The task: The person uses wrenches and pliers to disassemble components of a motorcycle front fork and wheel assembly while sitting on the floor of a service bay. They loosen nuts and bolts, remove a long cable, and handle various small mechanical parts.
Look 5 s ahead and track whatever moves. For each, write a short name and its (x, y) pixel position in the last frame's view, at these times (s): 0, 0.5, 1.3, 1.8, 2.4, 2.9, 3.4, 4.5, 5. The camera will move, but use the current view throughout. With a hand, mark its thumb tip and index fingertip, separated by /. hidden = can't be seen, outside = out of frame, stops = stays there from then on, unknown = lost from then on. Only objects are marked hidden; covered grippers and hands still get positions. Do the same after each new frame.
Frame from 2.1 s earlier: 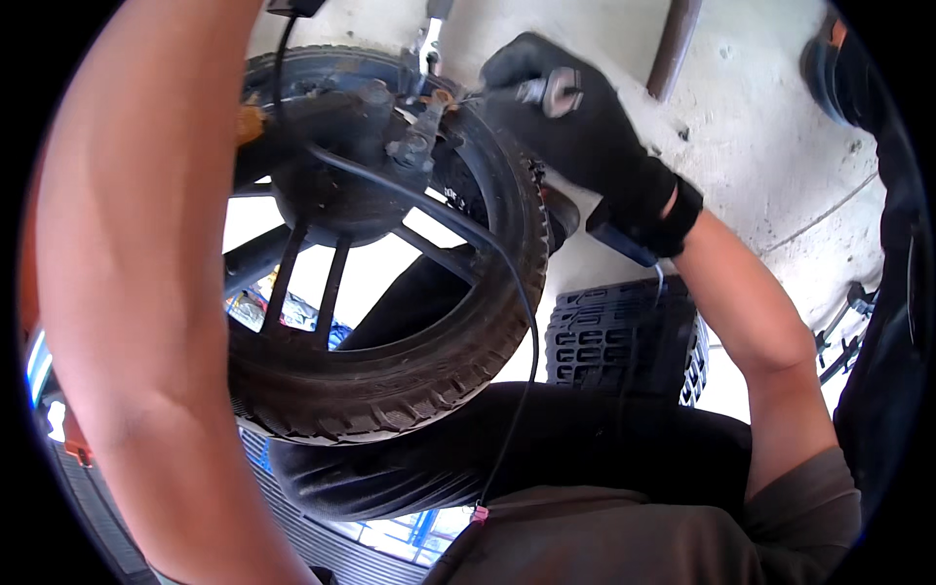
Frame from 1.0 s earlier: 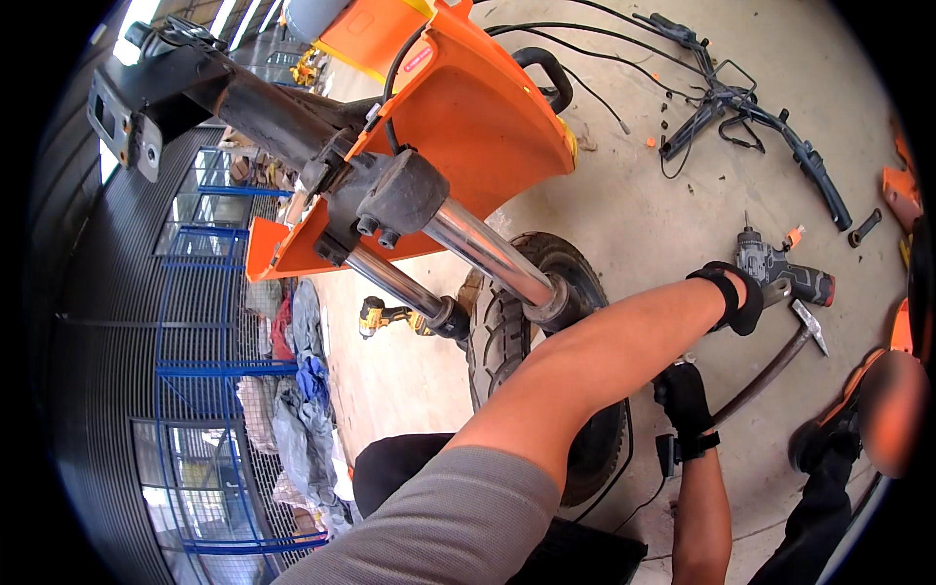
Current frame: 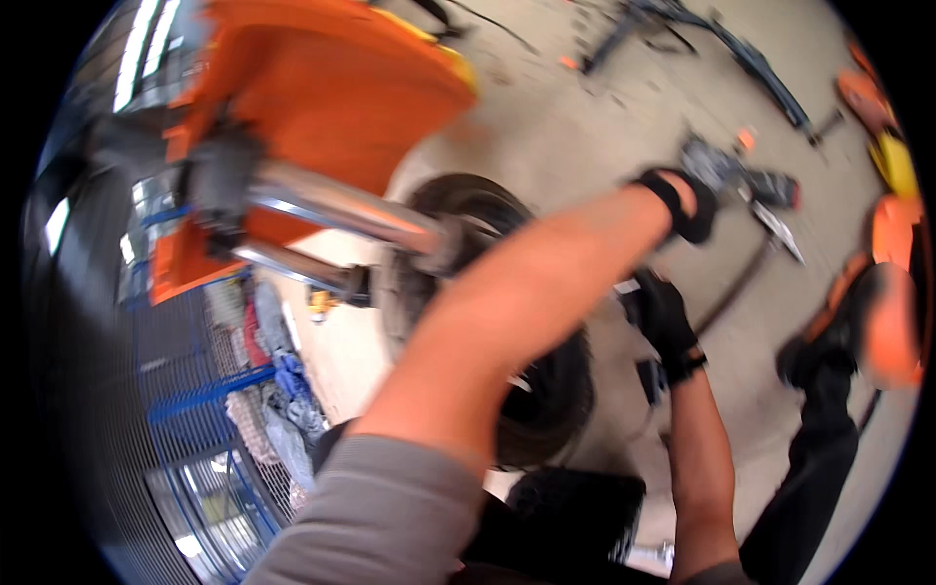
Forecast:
large adjustable wrench: (673, 235) (643, 242) (626, 194) (633, 196) (639, 234) (652, 236) (662, 241) hidden (651, 233)
small silver combination wrench: (626, 287) (613, 287) (604, 276) (618, 280) (634, 285) (610, 286) (610, 296) (642, 299) (609, 292)
left hand: (699, 235)/(687, 223) (691, 235)/(676, 223) (642, 192)/(646, 184) (649, 198)/(652, 187) (680, 229)/(667, 214) (692, 233)/(670, 227) (694, 235)/(683, 228) (700, 233)/(687, 221) (687, 228)/(670, 224)
right hand: (634, 292)/(626, 284) (623, 272)/(610, 285) (587, 285)/(592, 284) (536, 315)/(539, 292) (650, 271)/(631, 281) (623, 269)/(610, 287) (622, 286)/(614, 291) (645, 293)/(643, 313) (629, 275)/(610, 287)

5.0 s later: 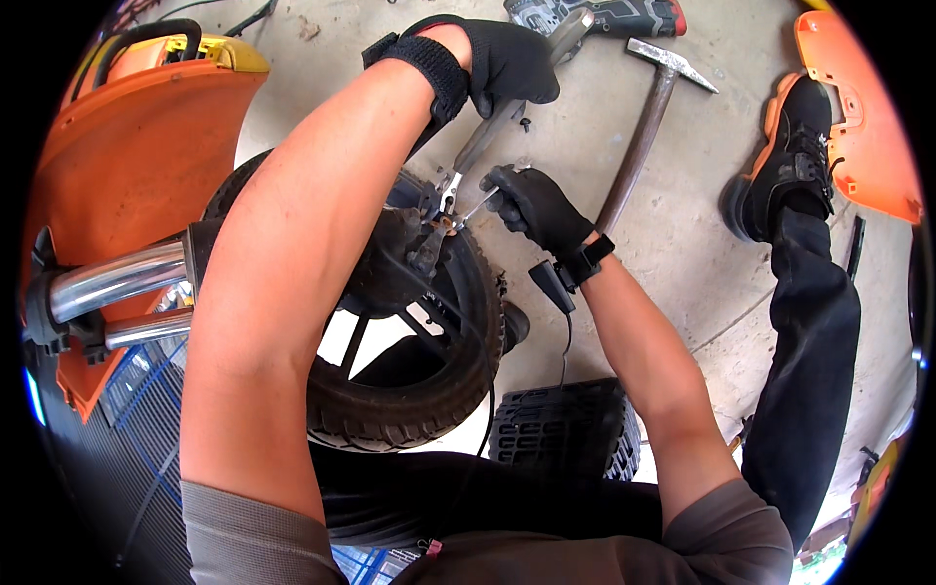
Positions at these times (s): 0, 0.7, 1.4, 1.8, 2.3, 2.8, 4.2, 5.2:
large adjustable wrench: (499, 116) (497, 117) (498, 117) (497, 120) (496, 117) (497, 118) (493, 123) (479, 129)
small silver combination wrench: (486, 197) (487, 195) (481, 262) (473, 263) (486, 246) (493, 196) (467, 267) (484, 185)
right hand: (501, 170)/(485, 191) (488, 172)/(483, 197) (477, 281)/(469, 267) (482, 294)/(466, 273) (480, 253)/(477, 243) (500, 177)/(499, 190) (468, 290)/(459, 272) (489, 154)/(485, 181)

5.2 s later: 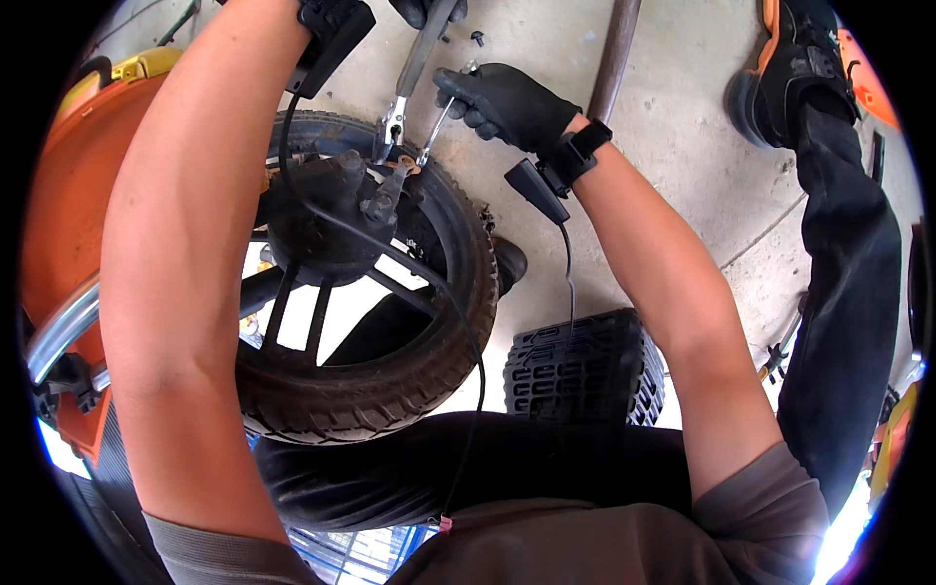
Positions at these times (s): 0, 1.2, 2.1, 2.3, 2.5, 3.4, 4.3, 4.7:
large adjustable wrench: (420, 51) (439, 29) (439, 50) (439, 48) (437, 49) (447, 40) (535, 45) (535, 45)
small silver combination wrench: (445, 114) (467, 149) (507, 115) stops
left hand: outside outside outside outside outside outside (387, 128)/(376, 113) (409, 85)/(395, 91)
right hand: (442, 78)/(446, 109) (461, 151)/(466, 147) (423, 152)/(424, 186) (419, 153)/(416, 186) (423, 158)/(417, 184) (428, 157)/(416, 166) (416, 153)/(409, 186) (417, 152)/(406, 181)

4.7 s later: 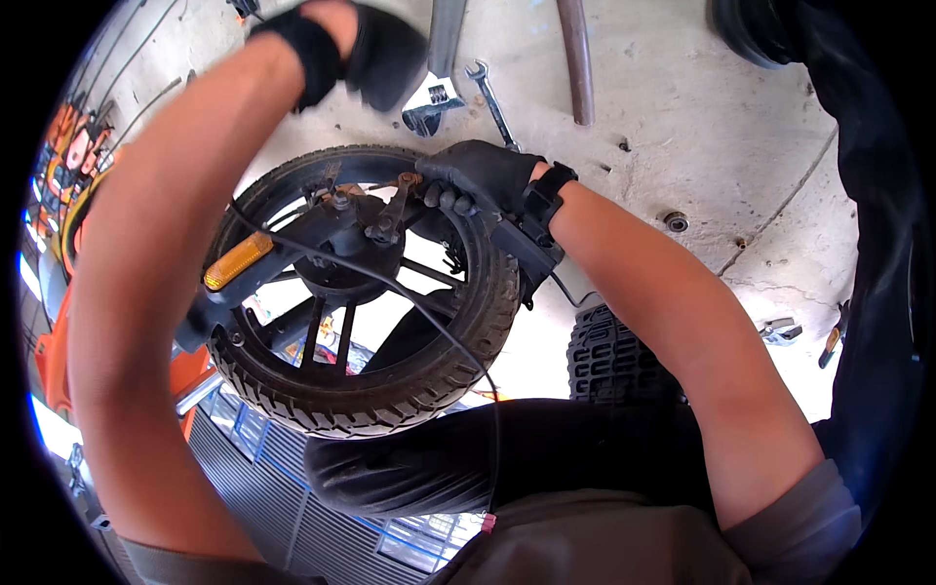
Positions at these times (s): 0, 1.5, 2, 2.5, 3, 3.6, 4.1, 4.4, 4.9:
large adjustable wrench: (446, 37) (446, 37) (446, 37) (446, 37) (446, 37) (446, 37) (446, 37) (446, 37) (419, 94)
small silver combination wrench: (493, 107) (493, 107) (493, 107) (493, 107) (491, 86) (489, 99) (492, 94) (499, 90) (499, 89)
left hand: (390, 107)/(382, 115) (381, 180)/(379, 172) (382, 181)/(379, 170) (385, 183)/(384, 172) (380, 183)/(380, 174) (379, 180)/(379, 174) (381, 183)/(379, 171) (382, 185)/(380, 172) (364, 182)/(359, 170)
right hand: (420, 163)/(420, 191) (425, 165)/(431, 203) (420, 172)/(422, 189) (419, 169)/(423, 198) (462, 119)/(483, 110) (495, 110)/(499, 104) (496, 106)/(499, 99) (509, 104)/(513, 99) (418, 38)/(458, 21)

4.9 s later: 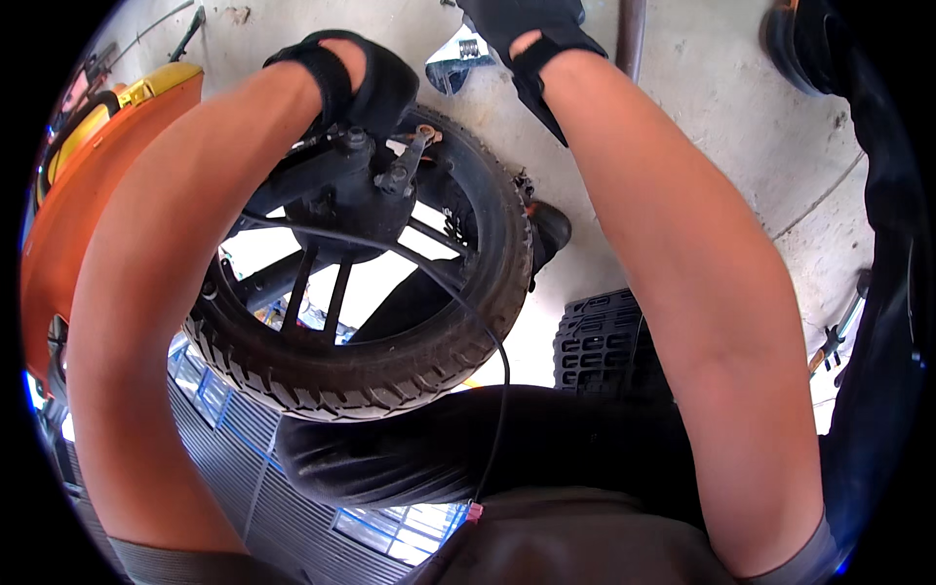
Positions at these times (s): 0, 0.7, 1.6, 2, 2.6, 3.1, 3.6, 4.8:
large adjustable wrench: (468, 37) (486, 18) (429, 38) (426, 41) (417, 37) (410, 40) (410, 42) (406, 54)
left hand: (374, 131)/(370, 118) (359, 123)/(359, 115) (339, 104)/(341, 91) (339, 92)/(338, 82) (332, 96)/(333, 89) (350, 118)/(347, 107) (356, 132)/(359, 123) (334, 99)/(336, 93)
right hand: outside outside outside/(436, 13) outside/(437, 21) outside/(424, 22) outside/(408, 21) (392, 5)/(407, 29) (401, 14)/(420, 35)

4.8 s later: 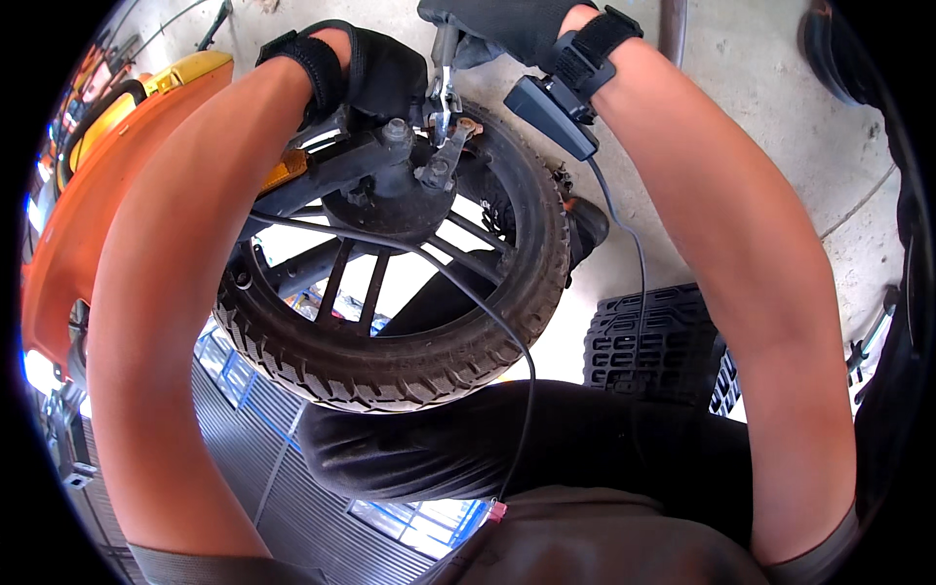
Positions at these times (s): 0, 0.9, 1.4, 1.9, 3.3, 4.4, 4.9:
large adjustable wrench: (445, 44) (453, 43) (459, 23) (453, 29) stops
small silver combination wrench: hidden hidden (596, 53) (588, 67) (505, 68) (502, 157) (525, 78)
left hand: (370, 87)/(372, 82) outside outside (462, 5)/outside outside (452, 1)/outside (462, 4)/outside
right hand: (440, 3)/(458, 25) (453, 34)/(442, 28) (606, 74)/(608, 57) (616, 73)/(615, 66) (494, 19)/(547, 42) (500, 194)/(501, 177) (536, 18)/(536, 54)

